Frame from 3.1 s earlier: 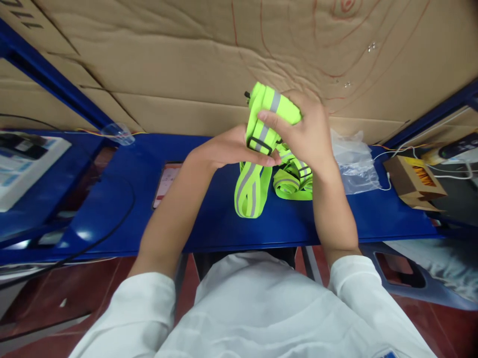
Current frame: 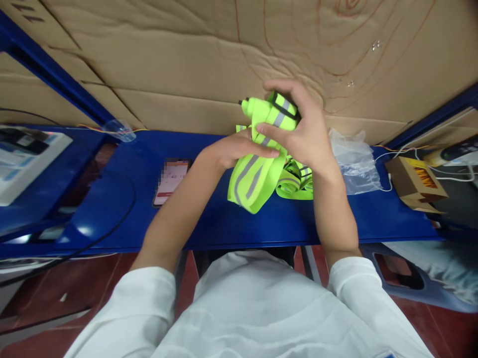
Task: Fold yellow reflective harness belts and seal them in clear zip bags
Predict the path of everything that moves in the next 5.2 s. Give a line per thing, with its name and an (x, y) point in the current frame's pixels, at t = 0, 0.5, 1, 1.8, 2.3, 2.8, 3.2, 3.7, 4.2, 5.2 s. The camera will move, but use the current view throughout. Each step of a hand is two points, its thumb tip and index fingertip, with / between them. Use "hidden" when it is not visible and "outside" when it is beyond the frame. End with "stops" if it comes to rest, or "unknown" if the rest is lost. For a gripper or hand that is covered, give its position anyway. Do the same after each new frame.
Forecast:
yellow reflective harness belt: (263, 144) (292, 124) (290, 119) (271, 121) (266, 122) (269, 115) (275, 103) (268, 97) (268, 88) (276, 107)
clear zip bag: (350, 156) (350, 156) (350, 156) (350, 156) (350, 156) (350, 156) (350, 156) (350, 156) (350, 156) (325, 75)
left hand: (282, 158)/(283, 146) (285, 140)/(295, 142) (299, 162)/(300, 144) (277, 153)/(278, 139) (262, 144)/(271, 160) (270, 153)/(272, 164) (272, 136)/(263, 140) (271, 121)/(276, 110) (275, 107)/(280, 88) (262, 109)/(275, 110)
right hand: (259, 126)/(262, 89) (289, 106)/(294, 64) (279, 98)/(291, 44) (284, 87)/(283, 94) (256, 128)/(261, 100) (273, 83)/(268, 111) (294, 65)/(268, 87) (293, 69)/(253, 75) unknown

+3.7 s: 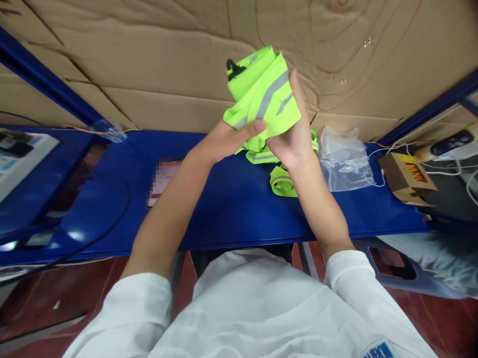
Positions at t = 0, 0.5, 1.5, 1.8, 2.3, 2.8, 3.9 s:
yellow reflective harness belt: (261, 94) (261, 85) (270, 104) (273, 103) (263, 99) (255, 85) (260, 83)
clear zip bag: (343, 153) (343, 153) (318, 72) (309, 53) (289, 29) (285, 37) (278, 48)
left hand: (265, 119)/(270, 108) (269, 105)/(274, 85) (256, 107)/(269, 108) (258, 103)/(272, 104) (261, 101)/(264, 99) (244, 88)/(250, 87) (256, 95)/(249, 79)

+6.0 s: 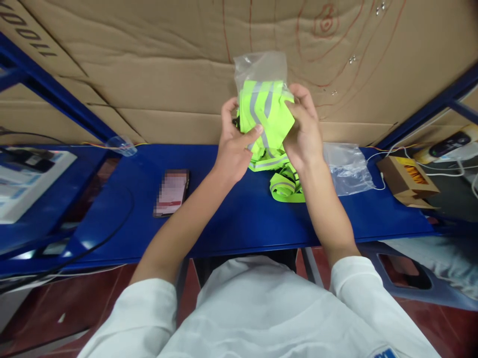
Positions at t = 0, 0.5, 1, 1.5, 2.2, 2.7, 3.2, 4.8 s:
yellow reflective harness belt: (264, 114) (259, 107) (248, 102) (242, 104) (245, 107) (254, 106) (275, 99) (263, 102)
clear zip bag: (261, 74) (277, 67) (258, 46) (245, 52) (263, 61) (248, 60) (255, 57) (219, 79)
left hand: (266, 120)/(243, 93) (265, 121)/(236, 91) (262, 129)/(234, 87) (260, 125)/(222, 80) (262, 126)/(239, 87) (259, 130)/(245, 89) (257, 122)/(257, 110) (257, 127)/(265, 114)
right hand: (287, 96)/(287, 90) (287, 105)/(287, 110) (269, 112)/(264, 118) (262, 118)/(259, 115) (260, 124)/(265, 130) (252, 128)/(265, 103) (277, 102)/(271, 83) (268, 110)/(274, 98)

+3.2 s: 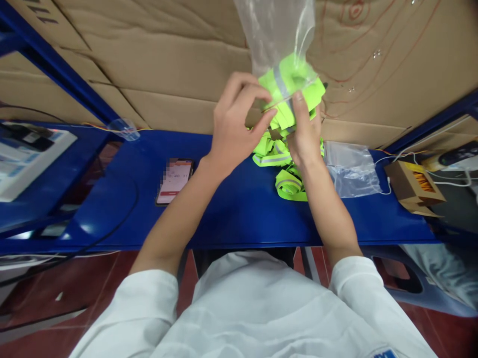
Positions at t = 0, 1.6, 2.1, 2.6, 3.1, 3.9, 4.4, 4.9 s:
yellow reflective harness belt: (293, 92) (284, 93) (274, 79) (269, 83) (281, 89) (280, 88) (289, 82) (296, 77)
clear zip bag: (279, 42) (240, 62) (256, 59) (259, 56) (260, 63) (270, 68) (286, 64) (292, 71)
left hand: (275, 114)/(276, 101) (276, 119)/(285, 106) (264, 106)/(275, 99) (262, 108)/(279, 101) (294, 132)/(286, 102) (284, 117)/(296, 110) (270, 107)/(276, 112) (282, 119)/(282, 113)
right hand: (297, 95)/(290, 73) (290, 102)/(294, 90) (272, 118)/(286, 102) (265, 136)/(284, 106) (291, 113)/(295, 86) (294, 97)/(297, 108) unknown

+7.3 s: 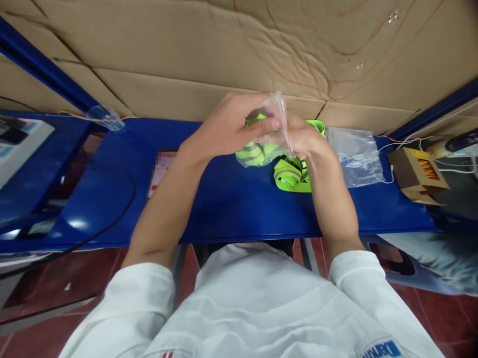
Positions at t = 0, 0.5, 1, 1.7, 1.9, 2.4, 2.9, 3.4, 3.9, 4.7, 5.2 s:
yellow reflective harness belt: (258, 141) (261, 144) (267, 140) (265, 143) (243, 135) (243, 132) (254, 133) (255, 133) (254, 144) (269, 152) (261, 150)
clear zip bag: (263, 133) (269, 129) (279, 119) (278, 118) (257, 103) (256, 96) (266, 104) (268, 105) (267, 124) (271, 142) (269, 142)
right hand: (249, 141)/(251, 124) (281, 115)/(286, 122) (324, 93)/(329, 83) (335, 74)/(318, 82) (316, 106)/(316, 95) (317, 103)/(321, 96) (320, 89)/(319, 99) (308, 94)/(316, 101) (293, 107)/(298, 102) (279, 124)/(287, 117) (287, 129)/(292, 120)

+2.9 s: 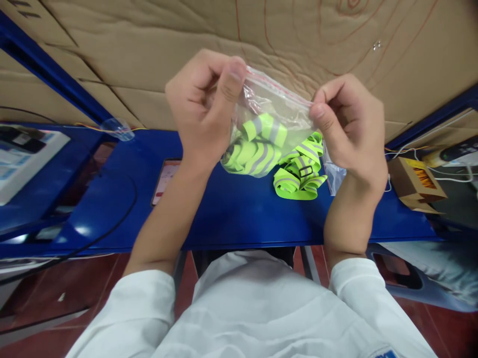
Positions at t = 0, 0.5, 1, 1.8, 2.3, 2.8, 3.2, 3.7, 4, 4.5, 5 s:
yellow reflective harness belt: (254, 146) (255, 146) (255, 155) (268, 162) (261, 160) (254, 160) (253, 159) (250, 161) stops
clear zip bag: (264, 121) (266, 122) (266, 139) (269, 154) (268, 153) (259, 157) (257, 156) (254, 157) (254, 157) (254, 157) (253, 161)
left hand: (236, 62)/(248, 81) (241, 62)/(254, 82) (269, 93)/(278, 103) (283, 142)/(283, 122) (269, 127)/(265, 127) (255, 137)/(251, 136) (248, 134)/(248, 135) (246, 135)/(248, 137) (245, 137)/(248, 139) (248, 142)/(252, 140) (253, 144)/(253, 147)
right hand: (310, 110)/(311, 117) (301, 114)/(309, 118) (288, 124)/(292, 120) (277, 138)/(284, 132) (284, 141)/(288, 134) (268, 151)/(273, 147) (265, 147)/(269, 148) (265, 151)/(270, 150) (264, 152)/(271, 152) (257, 149)/(264, 149) (255, 149)/(258, 149)

